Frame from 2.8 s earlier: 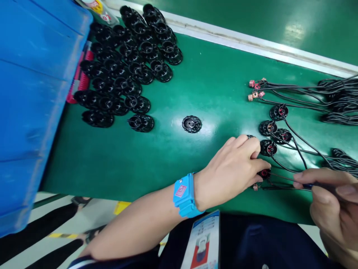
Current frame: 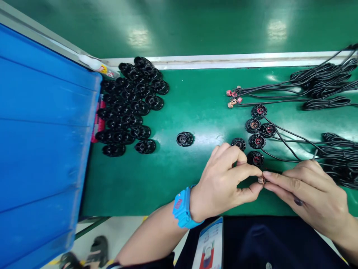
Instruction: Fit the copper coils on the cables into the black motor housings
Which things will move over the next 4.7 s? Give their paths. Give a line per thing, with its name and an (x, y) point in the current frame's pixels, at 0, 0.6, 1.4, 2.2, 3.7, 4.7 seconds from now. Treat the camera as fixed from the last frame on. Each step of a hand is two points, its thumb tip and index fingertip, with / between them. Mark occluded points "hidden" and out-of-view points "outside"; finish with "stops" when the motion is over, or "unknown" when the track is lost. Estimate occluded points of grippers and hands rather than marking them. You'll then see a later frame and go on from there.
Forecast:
thin screwdriver with dark handle: (300, 199) (349, 185) (350, 209) (325, 174) hidden (293, 184)
round black motor housing: (238, 144) (238, 144) (242, 168) (254, 175) (255, 176) (257, 176)
copper coil on black cable: (261, 180) (314, 177) (310, 204) (257, 177) stops
left hand: (259, 175)/(259, 174) (250, 163)/(242, 148) (231, 171)/(247, 163) (253, 182)/(258, 169) (255, 179)/(262, 170) (259, 186)/(259, 171)
right hand: (272, 183)/(267, 173) (312, 177)/(312, 174) (306, 201)/(309, 197) (274, 188)/(263, 185) unknown

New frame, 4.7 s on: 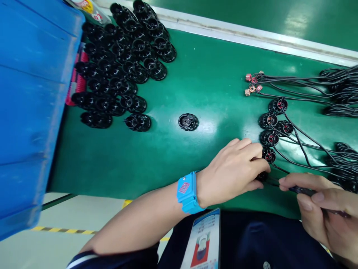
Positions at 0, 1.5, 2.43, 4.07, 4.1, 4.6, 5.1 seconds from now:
bunch of cables with fitted housings: (310, 149) (310, 149) outside hidden hidden hidden hidden
bunch of black cables with bare coils: (319, 88) (319, 88) (319, 88) (324, 94) (322, 94) (326, 155) (351, 164)
left hand: (261, 186)/(265, 170) (262, 198)/(288, 136) (357, 181)/outside (263, 96)/(267, 81) (261, 94)/(266, 82) (257, 143)/(263, 149) (264, 165)/(254, 149)
right hand: (291, 202)/(305, 218) (336, 201)/outside outside (325, 119)/(354, 74) (323, 118)/(346, 73) (330, 166)/(333, 140) unknown

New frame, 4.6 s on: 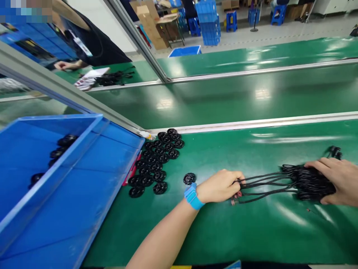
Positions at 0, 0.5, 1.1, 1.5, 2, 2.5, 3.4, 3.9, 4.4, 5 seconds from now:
thin screwdriver with dark handle: hidden hidden hidden (283, 174) (282, 170) hidden hidden (264, 188) (265, 186) (264, 189)
bunch of black cables with bare coils: (291, 182) (289, 185) (281, 181) (284, 181) (264, 174) (273, 177) (277, 172) stops
copper coil on black cable: hidden hidden hidden hidden hidden (226, 178) (237, 179) (241, 189) (242, 189) (244, 188)
left hand: (236, 185)/(244, 190) (247, 203)/(236, 191) (237, 189)/(234, 181) (235, 195)/(236, 193) (231, 189)/(232, 192) (228, 182)/(230, 177) (241, 189)/(242, 175) (244, 195)/(238, 189) (244, 193)/(241, 191) (243, 186)/(241, 190)

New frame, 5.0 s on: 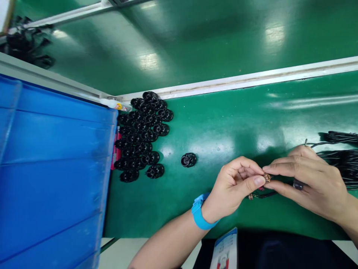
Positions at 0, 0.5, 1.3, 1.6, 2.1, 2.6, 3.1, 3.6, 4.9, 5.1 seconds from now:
thin screwdriver with dark handle: (299, 182) (302, 183) (296, 182) (306, 196) (329, 162) (356, 140) (331, 168) (319, 135) (304, 166) (298, 165)
copper coil on black cable: (266, 178) (267, 180) (264, 180) (265, 182) (300, 162) outside (287, 155) (257, 157) (259, 165) (259, 165)
round black motor housing: (189, 159) (189, 159) (189, 159) (189, 159) (203, 157) (217, 154) (232, 151) hidden hidden hidden
round black motor housing: hidden hidden hidden hidden hidden (183, 114) (243, 142) (254, 157) (259, 164) (259, 165)
left hand: (269, 180)/(260, 178) (268, 187)/(261, 183) (267, 189)/(258, 183) (270, 192)/(261, 186) (225, 168)/(202, 130) (207, 145)/(187, 113) (247, 166)/(237, 135) (255, 165)/(258, 151) (257, 171)/(263, 158) (256, 170)/(262, 158)
right hand: (268, 182)/(266, 174) (268, 183)/(268, 178) (267, 184)/(266, 169) (277, 181)/(269, 179) (303, 164)/(298, 162) outside (295, 157)/(293, 158) (270, 161)/(259, 159) (297, 180)/(318, 171) (287, 178)/(302, 177)

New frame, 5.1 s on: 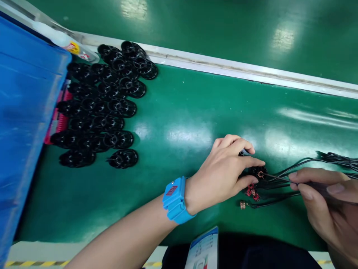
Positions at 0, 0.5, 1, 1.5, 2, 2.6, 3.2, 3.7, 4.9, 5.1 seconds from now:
thin screwdriver with dark handle: (310, 185) (299, 185) (301, 187) (302, 187) (329, 202) (317, 176) (287, 199) (289, 200) (308, 205) (311, 210)
copper coil on black cable: (261, 174) (261, 174) (261, 174) (261, 175) (262, 134) stops
round black motor housing: (258, 173) (258, 173) (258, 173) (258, 174) (260, 134) stops
red copper coil on black cable: hidden hidden hidden hidden hidden hidden (251, 186) (251, 185) (265, 194) (269, 196)
left hand: (255, 178)/(264, 166) (255, 177)/(263, 166) (271, 181)/(261, 170) (258, 182)/(261, 167) (242, 181)/(254, 178) (245, 186)/(247, 186) (246, 185)/(248, 185) (248, 183)/(249, 184) (268, 205)/(268, 197) (272, 207)/(271, 200)
right hand: (294, 196)/(314, 199) (281, 193)/(298, 209) (284, 187)/(299, 205) (280, 185)/(300, 206) (311, 193)/(306, 188) (275, 207)/(270, 201) (274, 189)/(269, 188) (275, 191)/(267, 190) (280, 195)/(274, 192) (284, 194)/(280, 197)

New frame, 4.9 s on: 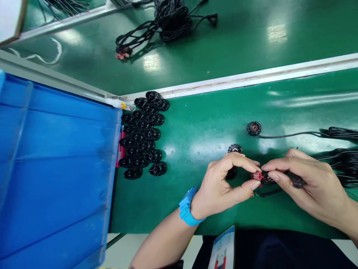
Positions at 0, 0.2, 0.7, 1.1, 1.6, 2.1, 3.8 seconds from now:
thin screwdriver with dark handle: (296, 180) (300, 183) (309, 193) (302, 189) (326, 148) (314, 169) (297, 161)
round black motor housing: (235, 150) (235, 150) (235, 150) (235, 150) (234, 147) (243, 156) (254, 157)
red copper coil on black cable: (257, 176) (259, 177) (261, 180) (263, 179) outside (275, 159) (254, 156)
left hand: (261, 185)/(256, 177) (263, 185)/(258, 179) (267, 192)/(260, 184) (266, 186)/(260, 185) (233, 155)/(230, 145) (244, 162)/(248, 153) (253, 164)/(259, 166)
right hand: (272, 175)/(266, 174) (274, 174)/(271, 177) (272, 179)/(267, 165) (272, 177)/(269, 180) outside (285, 161)/(280, 160) (291, 169)/(301, 166)

